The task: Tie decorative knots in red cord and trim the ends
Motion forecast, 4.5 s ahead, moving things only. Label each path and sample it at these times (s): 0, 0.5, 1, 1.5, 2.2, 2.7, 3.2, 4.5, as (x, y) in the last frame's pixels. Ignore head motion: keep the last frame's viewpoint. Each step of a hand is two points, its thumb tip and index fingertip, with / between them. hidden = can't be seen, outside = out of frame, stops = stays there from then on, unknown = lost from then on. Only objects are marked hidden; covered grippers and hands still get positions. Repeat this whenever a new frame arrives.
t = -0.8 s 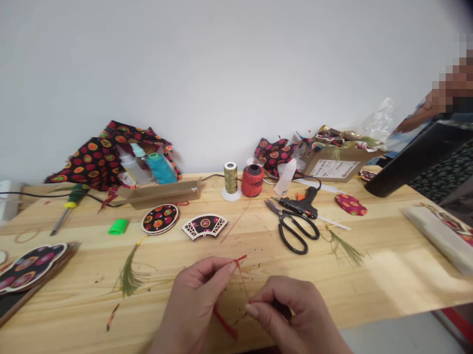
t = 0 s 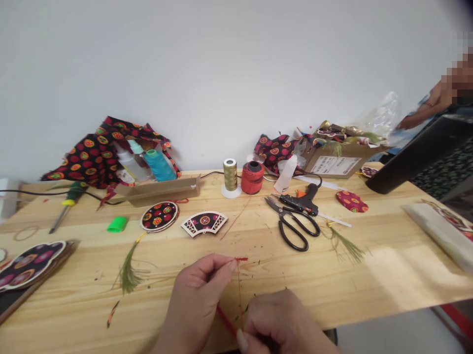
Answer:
red cord tassel: (228, 273) (231, 275) (221, 284) (221, 288) (245, 272) (248, 269) (240, 283) (246, 287)
left hand: (238, 263)/(240, 272) (240, 269)/(244, 274) (235, 257)/(237, 259) (221, 258)/(229, 239) (247, 275)/(250, 309) (244, 271)/(253, 283) (214, 255)/(217, 259) (213, 310)/(225, 301)
right hand: (246, 334)/outside outside (243, 315)/(248, 336) (247, 258)/(246, 267) (246, 256)/(254, 274) (247, 257)/(252, 271) (238, 242)/(239, 253) (265, 238)/(271, 250)

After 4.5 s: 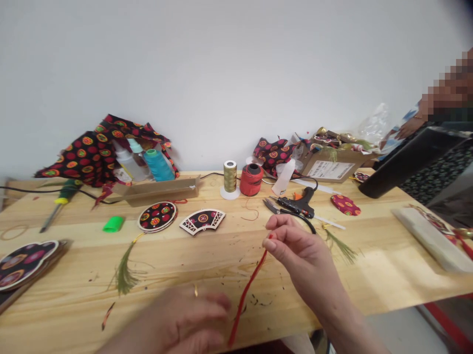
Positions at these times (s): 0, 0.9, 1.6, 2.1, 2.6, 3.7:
red cord tassel: (247, 286) (237, 274) (251, 278) (250, 279) (252, 274) (237, 281)
left hand: (214, 310)/(226, 300) (242, 260)/(250, 268) (240, 251)/(242, 252) (237, 252)/(236, 254) (239, 254)/(238, 258) (232, 252)/(233, 267)
right hand: (265, 239)/(271, 250) (246, 247)/(238, 262) (240, 263)/(239, 269) (238, 267)/(238, 268) (245, 256)/(245, 264) (293, 230)/(290, 221)

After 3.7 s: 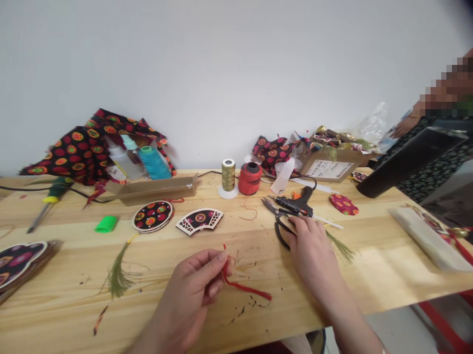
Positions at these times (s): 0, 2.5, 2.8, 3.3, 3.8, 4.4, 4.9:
red cord tassel: (235, 283) (231, 271) (230, 272) (229, 273) (234, 271) (241, 279) (243, 271)
black scissors: (285, 220) (258, 300) (257, 300) (260, 297) (282, 228) stops
left hand: (229, 253)/(230, 269) (223, 247)/(225, 259) (221, 248)/(224, 258) (222, 247)/(224, 255) (223, 250)/(227, 253) (241, 261)/(250, 270) (236, 268)/(235, 250)
right hand: (291, 230)/(288, 221) (250, 339)/(252, 328) (250, 338)/(253, 339) (250, 314)/(256, 333) (285, 237)/(289, 241) (234, 255)/(241, 260) (243, 235)/(247, 241)

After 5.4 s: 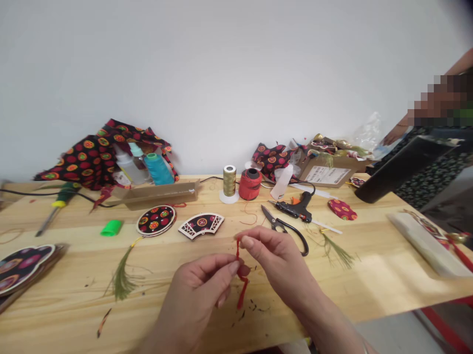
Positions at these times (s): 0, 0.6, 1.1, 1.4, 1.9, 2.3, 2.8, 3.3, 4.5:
left hand: (241, 261)/(247, 263) (241, 260)/(246, 262) (241, 261)/(242, 259) (238, 261)/(240, 262) (236, 261)/(237, 257) (237, 258)/(237, 259) (239, 257)/(238, 254) (238, 257)/(236, 258) (234, 255)/(236, 265)
right hand: (241, 244)/(238, 253) (240, 259)/(242, 263) (242, 255)/(242, 259) (240, 259)/(237, 264) (238, 266)/(239, 271) (238, 266)/(240, 271) (238, 260)/(242, 270) (243, 257)/(244, 267) (240, 262)/(239, 269)

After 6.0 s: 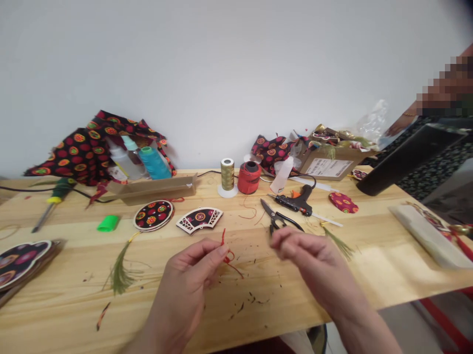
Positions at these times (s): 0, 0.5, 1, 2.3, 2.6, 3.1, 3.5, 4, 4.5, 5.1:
red cord tassel: (228, 258) (232, 270) (238, 273) (239, 269) stops
left hand: (227, 246)/(227, 254) (236, 254)/(238, 263) (242, 265)/(247, 266) (241, 262)/(247, 268) (243, 260)/(248, 266) (240, 258)/(241, 272) (241, 258)/(243, 270) (242, 260)/(248, 268) (237, 258)/(241, 265) (239, 259)/(243, 266)
right hand: (283, 248)/(286, 261) (233, 268)/(233, 245) (235, 263)/(236, 262) (241, 261)/(244, 264) (241, 261)/(245, 264) (242, 257)/(244, 263) stops

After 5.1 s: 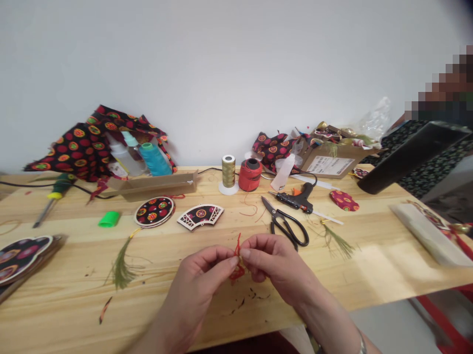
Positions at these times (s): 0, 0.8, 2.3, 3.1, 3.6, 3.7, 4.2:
red cord tassel: (239, 264) (239, 265) (235, 266) (219, 241) (195, 242) (195, 244) (237, 255)
left hand: (240, 256)/(243, 262) (237, 254)/(238, 257) (233, 253)/(236, 259) (204, 233)/(203, 231) (192, 226)/(194, 228) (197, 228)/(198, 230) (236, 254)/(237, 254)
right hand: (240, 252)/(245, 260) (240, 256)/(239, 263) (234, 258)/(233, 271) (260, 257)/(256, 263) (277, 265)/(270, 271) (279, 284)/(268, 282) (250, 238)/(236, 245)

